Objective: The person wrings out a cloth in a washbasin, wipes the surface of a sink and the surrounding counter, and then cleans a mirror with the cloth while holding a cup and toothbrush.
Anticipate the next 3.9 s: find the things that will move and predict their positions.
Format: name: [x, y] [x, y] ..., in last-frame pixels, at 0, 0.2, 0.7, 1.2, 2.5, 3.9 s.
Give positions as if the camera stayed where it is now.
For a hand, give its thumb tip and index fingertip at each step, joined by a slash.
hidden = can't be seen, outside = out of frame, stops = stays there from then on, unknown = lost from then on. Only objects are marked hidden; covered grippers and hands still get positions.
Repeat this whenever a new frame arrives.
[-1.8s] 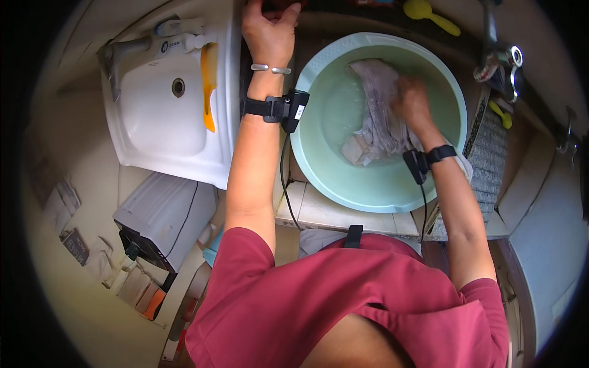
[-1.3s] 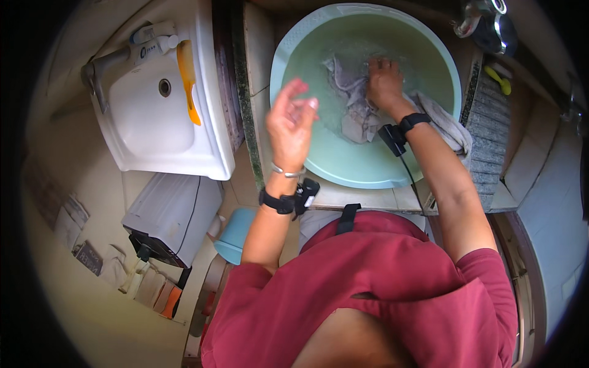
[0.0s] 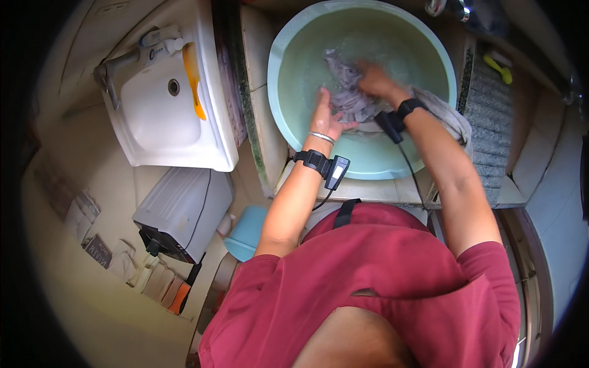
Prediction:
pale pinkish-grey wiping cloth: [352, 92] [323, 105] [356, 111] [370, 164] [341, 102] [361, 190]
left hand: [323, 87]/[324, 94] [306, 96]/[329, 91] [349, 121]/[319, 101] [371, 160]/[371, 148] [341, 140]/[323, 116] [342, 116]/[374, 129]
right hand: [359, 78]/[356, 63] [317, 118]/[316, 105] [375, 107]/[370, 98] [381, 203]/[374, 200] [355, 91]/[341, 88] [380, 239]/[369, 226]

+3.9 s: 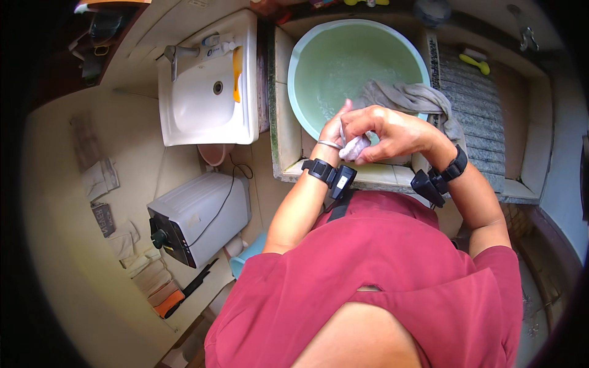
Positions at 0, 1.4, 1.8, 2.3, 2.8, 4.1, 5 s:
pale pinkish-grey wiping cloth: [354, 145] [381, 111] [389, 123] [373, 121] [360, 145] [200, 213] [175, 113]
left hand: [343, 100]/[370, 113] [392, 126]/[390, 123] [388, 120]/[402, 127] [382, 138]/[368, 127] [361, 159]/[346, 144] [190, 221]/[191, 214] [166, 154]/[166, 151]
right hand: [365, 164]/[352, 147] [369, 100]/[370, 71] [383, 85]/[380, 93] [363, 109]/[367, 111] [360, 137]/[366, 124] [201, 211]/[205, 208] [179, 135]/[173, 127]

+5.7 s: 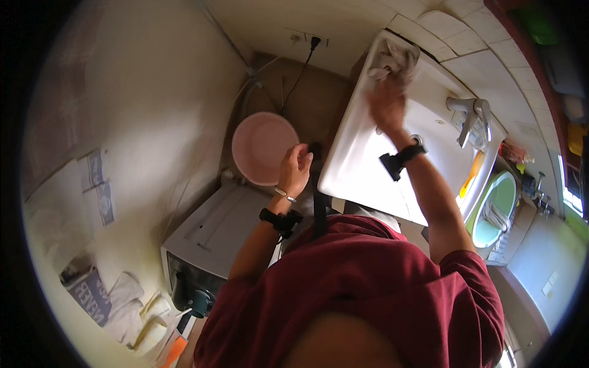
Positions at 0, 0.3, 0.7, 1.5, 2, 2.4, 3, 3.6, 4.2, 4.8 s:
pale pinkish-grey wiping cloth: [394, 66] [391, 97] [392, 83] [346, 145] [372, 69] [347, 187] [286, 148] [348, 124] [364, 67] [378, 64]
left hand: [310, 155]/[305, 148] [320, 147]/[316, 141] [336, 154]/[322, 144] [328, 165]/[323, 139] [304, 157]/[306, 162] [299, 155]/[303, 156] [255, 139]/[279, 128] [349, 143]/[355, 141] [374, 73]/[372, 65] [374, 74]/[370, 64]
right hand: [366, 99]/[378, 81] [404, 100]/[407, 81] [372, 79]/[372, 51] [355, 157]/[341, 145] [375, 88]/[371, 70] [362, 184]/[353, 185] [334, 109]/[325, 89] [388, 94]/[392, 68] [393, 102]/[398, 72] unknown

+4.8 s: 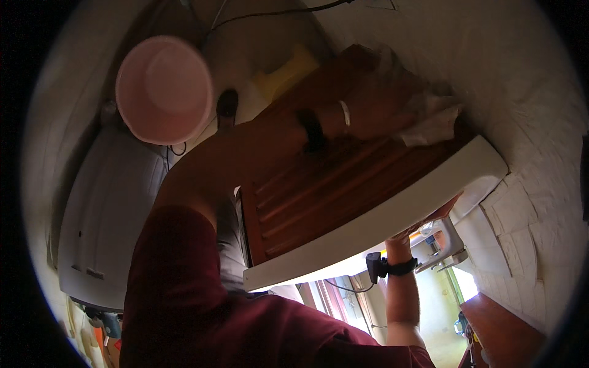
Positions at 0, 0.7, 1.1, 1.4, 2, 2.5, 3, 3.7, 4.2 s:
pale pinkish-grey wiping cloth: [425, 115] [271, 133] [373, 84] [264, 129] [360, 97] [283, 165] [324, 107] [334, 169] [268, 180]
left hand: [407, 120]/[413, 97] [267, 146]/[263, 147] [348, 105]/[345, 99] [269, 138]/[271, 127] [338, 117]/[346, 98] [280, 198]/[283, 180] [310, 133]/[309, 129] [315, 208]/[333, 179] [268, 204]/[280, 180]

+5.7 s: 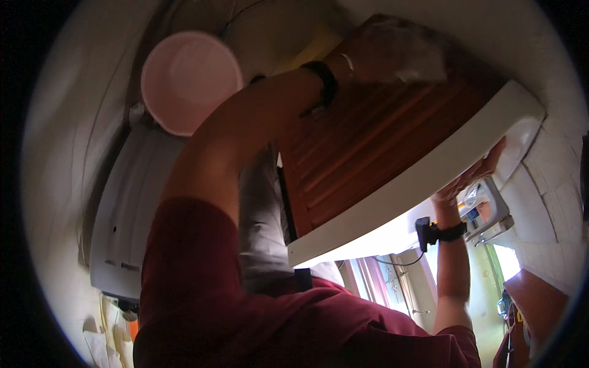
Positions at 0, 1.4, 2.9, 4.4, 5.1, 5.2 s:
pale pinkish-grey wiping cloth: [416, 55] [331, 180] [298, 167] [396, 223] [390, 249] [381, 225]
left hand: [397, 71]/[403, 58] [317, 184]/[288, 173] [278, 187]/[245, 176] [302, 229]/[311, 217] [305, 220]/[309, 206] [310, 223]/[310, 211]
right hand: [456, 178]/[492, 142] [346, 244]/[351, 238] [352, 230]/[366, 221] [387, 226]/[399, 221] [397, 245]/[414, 244] [379, 228]/[394, 223]

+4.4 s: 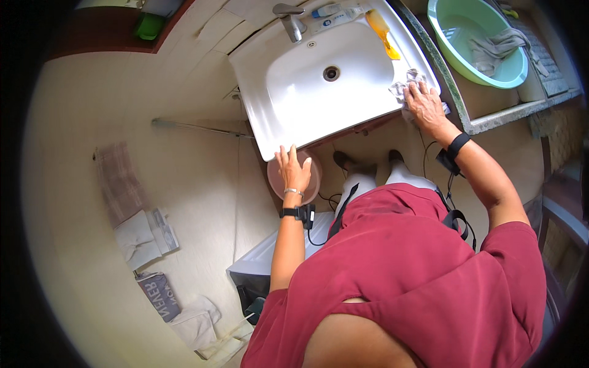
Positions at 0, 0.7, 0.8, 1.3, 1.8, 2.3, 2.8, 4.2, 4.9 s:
pale pinkish-grey wiping cloth: [412, 92] [370, 105] [384, 109] [289, 96] [253, 9] outside outside outside outside
left hand: [309, 161]/[293, 146] [315, 158]/[299, 146] [311, 154]/[299, 147] [280, 133]/[272, 123] [281, 131]/[273, 120] [282, 129]/[273, 119] [283, 128]/[273, 119] [283, 129]/[269, 123] [286, 129]/[273, 118]
right hand: [414, 104]/[408, 88] [377, 96]/[368, 76] [393, 113]/[387, 94] [294, 88]/[299, 81] [262, 18]/[258, 3] outside outside outside outside

